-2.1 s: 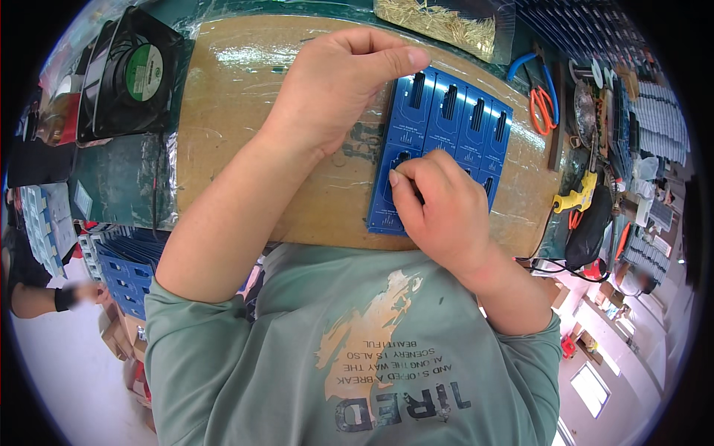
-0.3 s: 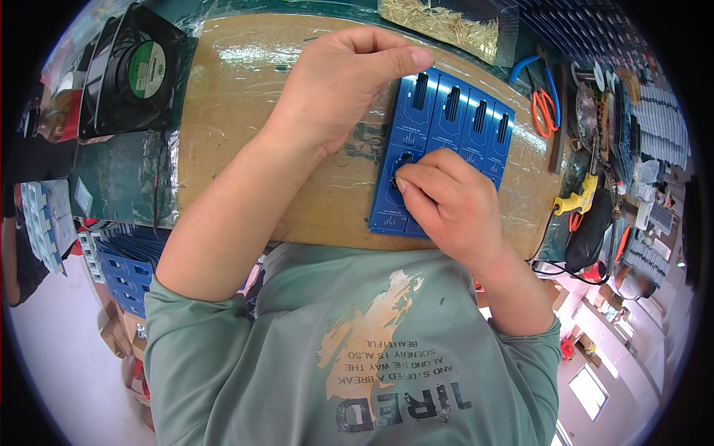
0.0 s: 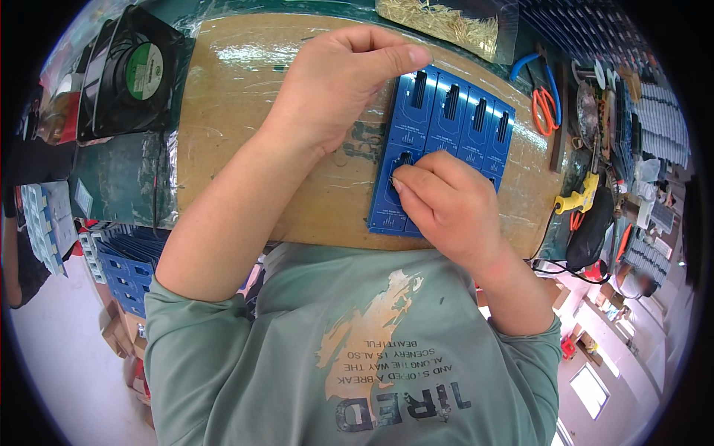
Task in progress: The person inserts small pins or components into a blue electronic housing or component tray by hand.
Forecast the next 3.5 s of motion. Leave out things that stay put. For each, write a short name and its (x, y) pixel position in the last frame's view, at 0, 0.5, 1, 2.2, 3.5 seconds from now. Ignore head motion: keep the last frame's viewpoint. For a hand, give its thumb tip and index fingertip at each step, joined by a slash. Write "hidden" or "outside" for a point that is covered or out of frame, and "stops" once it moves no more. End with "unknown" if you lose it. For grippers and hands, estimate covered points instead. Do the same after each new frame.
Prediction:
bunch of small gold pins: (434, 58) (431, 56) (426, 63) (429, 92) (427, 78)
left hand: (430, 57)/(418, 60) (426, 55)/(412, 60) (419, 60)/(407, 62) (423, 87)/(417, 90) (419, 71)/(413, 77)
right hand: (406, 188)/(405, 178) (409, 197)/(405, 180) (408, 212)/(397, 186) (432, 124)/(433, 110) (440, 183)/(429, 175)

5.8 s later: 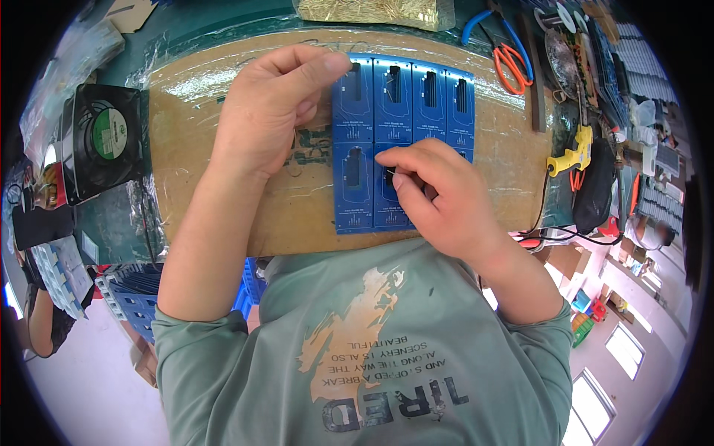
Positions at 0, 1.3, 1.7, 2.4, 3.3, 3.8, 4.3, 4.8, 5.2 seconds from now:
bunch of small gold pins: hidden hidden (352, 65) (354, 67) (366, 92) (365, 87) (364, 84) (370, 86) (372, 85)
small gold pin: hidden hidden hidden hidden (362, 99) (389, 120) (390, 159) hidden hidden
right hand: (406, 179)/(390, 162) (407, 176)/(402, 167) (398, 176)/(398, 169) (401, 191)/(395, 174) (373, 107)/(383, 87) (402, 130)/(406, 121) (402, 163)/(403, 157) (387, 163)/(392, 144) (364, 108)/(363, 76)

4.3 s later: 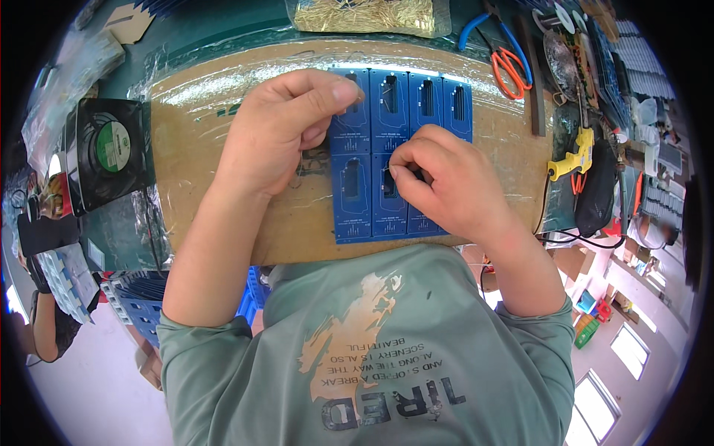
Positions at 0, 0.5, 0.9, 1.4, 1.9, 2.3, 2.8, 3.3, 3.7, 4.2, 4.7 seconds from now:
small gold pin: hidden hidden (367, 103) (388, 158) (386, 161) (386, 165) hidden hidden hidden hidden hidden
right hand: (400, 173)/(401, 166) (385, 174)/(390, 155) (360, 121)/(359, 88) (407, 163)/(394, 150) (402, 167)/(389, 153) (398, 168)/(398, 159) (399, 175)/(407, 174) (386, 161)/(390, 136) (369, 110)/(368, 73) (403, 154)/(395, 146) (403, 156)/(399, 149)

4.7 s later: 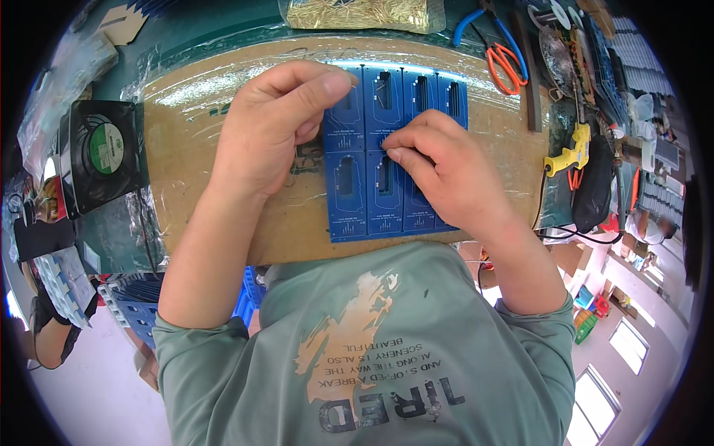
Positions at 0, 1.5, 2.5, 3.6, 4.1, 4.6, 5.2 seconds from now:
bunch of small gold pins: (355, 81) (365, 99) (350, 97) (360, 101) (372, 115) (376, 123) (381, 132)
left hand: (335, 79)/(346, 82) (350, 93)/(358, 97) (333, 90)/(346, 94) (341, 95)/(349, 100) (364, 116)/(359, 114) (367, 145)/(364, 135) (367, 139)/(364, 128)
right hand: (397, 153)/(394, 146) (398, 171)/(394, 150) (440, 160)/(428, 146) (432, 161)/(434, 145) (430, 157)/(441, 148) (392, 142)/(388, 126) (432, 160)/(434, 154)

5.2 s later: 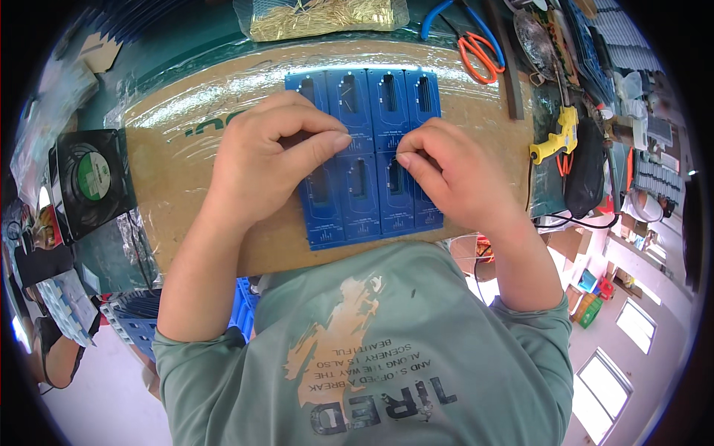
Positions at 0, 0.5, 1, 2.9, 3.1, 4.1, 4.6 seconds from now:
right hand: (407, 159)/(409, 153) (404, 164)/(407, 156) (399, 173)/(402, 166) (401, 173)/(405, 165) (396, 175)/(402, 168) (346, 144)/(349, 131) (407, 159)/(400, 153)

